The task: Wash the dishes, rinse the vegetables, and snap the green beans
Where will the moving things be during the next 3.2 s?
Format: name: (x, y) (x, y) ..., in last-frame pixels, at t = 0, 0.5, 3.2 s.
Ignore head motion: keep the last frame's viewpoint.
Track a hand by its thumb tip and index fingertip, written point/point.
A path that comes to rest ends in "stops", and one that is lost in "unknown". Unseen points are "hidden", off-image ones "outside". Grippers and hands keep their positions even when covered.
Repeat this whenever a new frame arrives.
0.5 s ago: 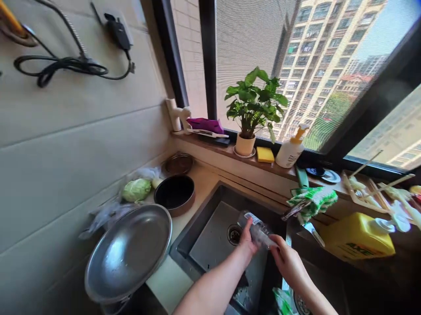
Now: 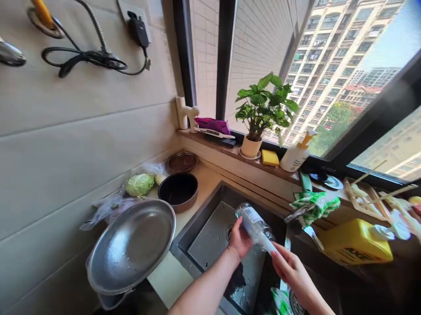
clear plastic bottle: (254, 225) (250, 219) (243, 210)
white-handled bottle brush: (267, 244) (261, 231) (276, 260)
left hand: (243, 216)/(255, 218) (246, 209)/(254, 214) (246, 210)/(242, 207)
right hand: (268, 246)/(262, 242) (267, 238)/(261, 229) (296, 276)/(286, 278)

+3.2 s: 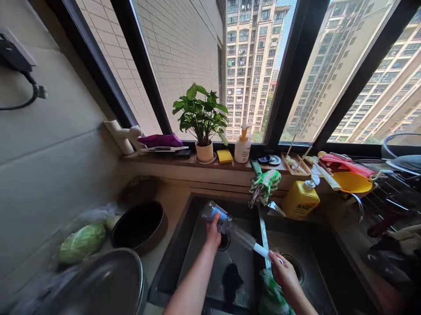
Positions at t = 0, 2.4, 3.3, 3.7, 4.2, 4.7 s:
clear plastic bottle: (217, 216) (232, 246) (249, 219) (247, 220) (239, 238) (235, 233)
white-handled bottle brush: (258, 249) (386, 206) stops
left hand: (220, 214)/(217, 213) (238, 239)/(229, 233) (239, 213)/(248, 213) (237, 214)/(246, 214) (229, 228)/(242, 235) (229, 228)/(234, 229)
right hand: (273, 254)/(269, 260) (391, 205)/(404, 202) (284, 214)/(272, 201) (277, 213)/(270, 202) (246, 217)/(245, 213) (243, 217)/(244, 214)

